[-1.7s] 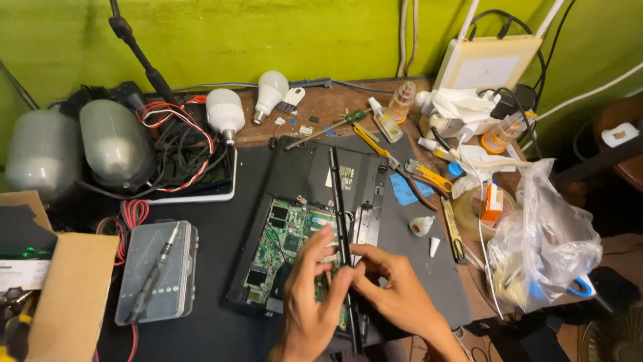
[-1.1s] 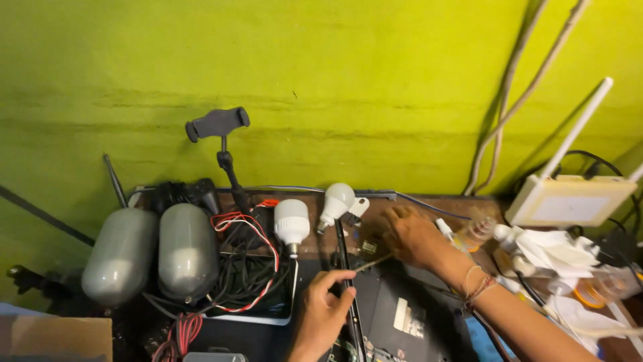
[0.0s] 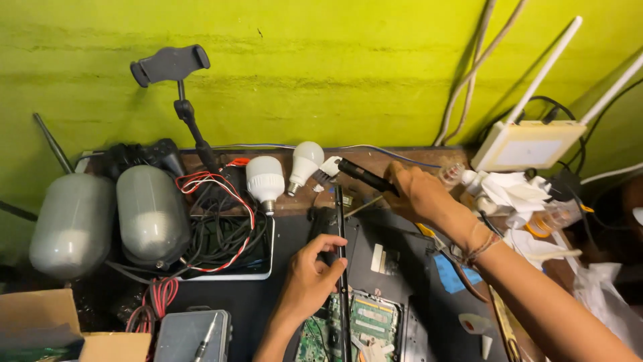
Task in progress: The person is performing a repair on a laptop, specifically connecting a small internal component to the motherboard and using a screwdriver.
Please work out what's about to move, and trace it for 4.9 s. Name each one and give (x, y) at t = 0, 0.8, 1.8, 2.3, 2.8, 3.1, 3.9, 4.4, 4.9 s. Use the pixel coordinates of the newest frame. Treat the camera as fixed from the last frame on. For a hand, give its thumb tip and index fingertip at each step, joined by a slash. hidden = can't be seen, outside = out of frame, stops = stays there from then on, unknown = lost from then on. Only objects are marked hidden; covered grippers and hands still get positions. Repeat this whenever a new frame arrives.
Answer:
long black plastic strip: (343, 277) outside (383, 335) (382, 331) (384, 336) (387, 339) (394, 344) (393, 348) (367, 310)
short black plastic hinge cover: (370, 178) (436, 340) (428, 340) (464, 342) outside outside outside outside outside
left hand: (341, 267)/(345, 246) (427, 338)/(429, 310) (409, 327)/(410, 308) (411, 319)/(401, 297) (406, 320)/(404, 295) (409, 324)/(411, 302) (417, 335)/(423, 300) (418, 335)/(420, 301) (378, 315)/(386, 290)
right hand: (387, 196)/(392, 176) outside outside outside outside outside outside outside outside

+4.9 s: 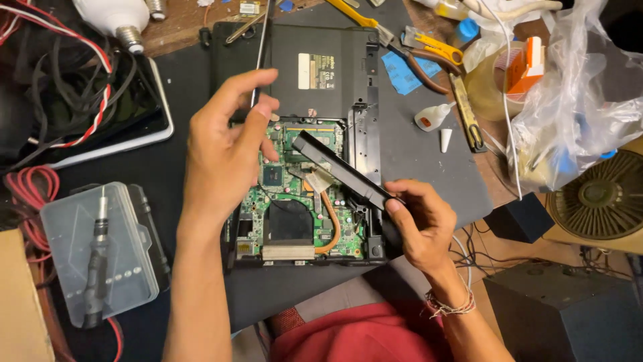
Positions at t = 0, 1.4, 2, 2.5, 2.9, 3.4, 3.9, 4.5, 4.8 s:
long black plastic strip: (252, 111) (195, 351) (214, 284) (242, 255) (268, 243) (294, 238) (316, 257) (375, 221) (371, 212)
short black plastic hinge cover: (345, 173) (291, 315) (295, 299) (325, 282) (347, 271) (385, 268) (421, 189) (413, 192) (413, 192)
left hand: (268, 113)/(273, 78) (220, 332)/(208, 310) (246, 291)/(244, 274) (281, 286)/(271, 260) (304, 283)/(296, 252) (317, 277)/(320, 253) (347, 272)/(334, 219) (410, 276)/(381, 186) (399, 278)/(378, 190)
right hand: (392, 206)/(391, 188) (357, 310)/(333, 293) (382, 266)/(350, 265) (388, 280)/(376, 256) (411, 261)/(398, 249) (416, 260)/(418, 228) (430, 215)/(440, 208) (396, 262)/(388, 241) (405, 247)/(390, 234)

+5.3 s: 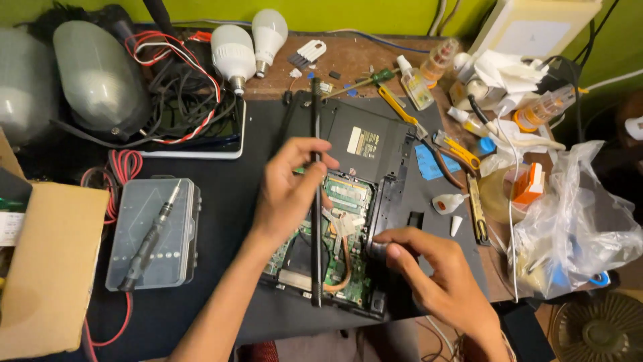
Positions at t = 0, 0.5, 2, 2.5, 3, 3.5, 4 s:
long black plastic strip: (316, 193) (277, 175) (280, 169) (281, 169) (282, 169) (305, 156) (304, 167)
small wireless card: (325, 86) (325, 86) (325, 86) (324, 89) (349, 83) (349, 157) (387, 204)
green-handled screwdriver: (360, 84) (360, 84) (346, 107) (360, 105) stops
left hand: (323, 170)/(327, 147) (281, 137)/(289, 128) (284, 136)/(292, 126) (285, 136)/(293, 128) (287, 138)/(296, 129) (329, 157)/(331, 130) (326, 176)/(327, 144)
right hand: (394, 250)/(380, 246) (321, 107)/(313, 89) (342, 86)/(340, 85) (318, 87)/(321, 81) (352, 76)/(350, 62) (357, 157)/(355, 141) (396, 202)/(392, 187)

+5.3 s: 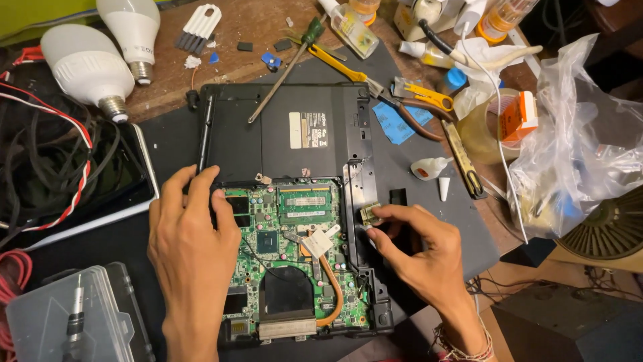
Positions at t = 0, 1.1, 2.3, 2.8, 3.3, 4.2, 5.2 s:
small wireless card: (371, 214) (324, 240) (285, 282) (282, 285) (346, 250) (352, 246) (391, 248)
left hand: (217, 200)/(213, 173) (201, 184)/(243, 184) (171, 201)/(190, 192) (178, 202)/(194, 192) (178, 200)/(195, 190) (181, 202)/(200, 192) (186, 201)/(202, 193)
right hand: (373, 236)/(376, 212) (336, 253)/(334, 239) (302, 311)/(295, 282) (301, 307)/(293, 284) (363, 270)/(360, 241) (364, 262)/(363, 226) (407, 255)/(397, 238)

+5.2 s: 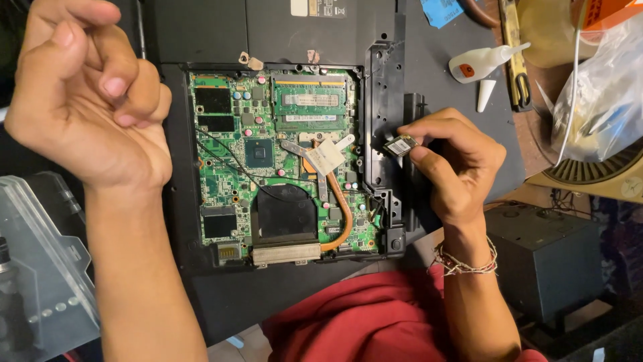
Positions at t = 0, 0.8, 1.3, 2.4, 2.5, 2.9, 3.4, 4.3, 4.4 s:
small wireless card: (400, 146) (394, 153) (408, 160) (417, 145) (417, 144) (419, 143) (417, 144) (419, 138) (422, 139)
left hand: (60, 32)/(93, 20) (68, 39)/(102, 30) (70, 40)/(102, 30) (70, 39)/(105, 29) (69, 40)/(103, 29) (70, 39)/(104, 25) stops
right hand: (415, 156)/(406, 134) (411, 161)/(401, 146) (420, 163)/(412, 152) (411, 157)/(422, 144) (413, 157)/(422, 143) (413, 158)/(427, 145) (412, 158)/(427, 149) (415, 146)/(431, 139) (418, 146)/(434, 143)

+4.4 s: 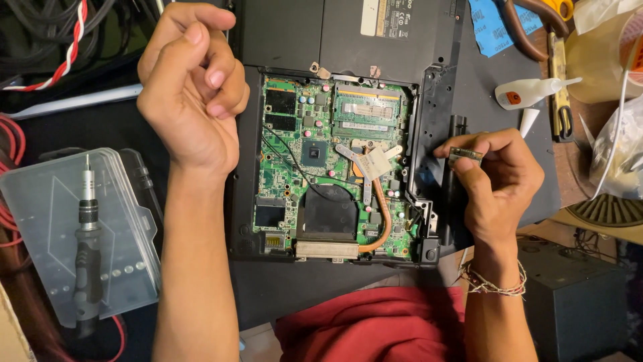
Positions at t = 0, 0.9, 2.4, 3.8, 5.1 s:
small wireless card: (465, 155) (464, 155) (452, 154) (310, 201) (257, 201)
left hand: (191, 32)/(218, 23) (192, 33)/(220, 25) (192, 34)/(220, 22) (181, 31)/(213, 25) (185, 40)/(211, 37)
right hand: (460, 161)/(477, 160) (452, 160)/(471, 154) (444, 163)/(464, 155) (325, 213)/(317, 186) (275, 204)/(268, 186)

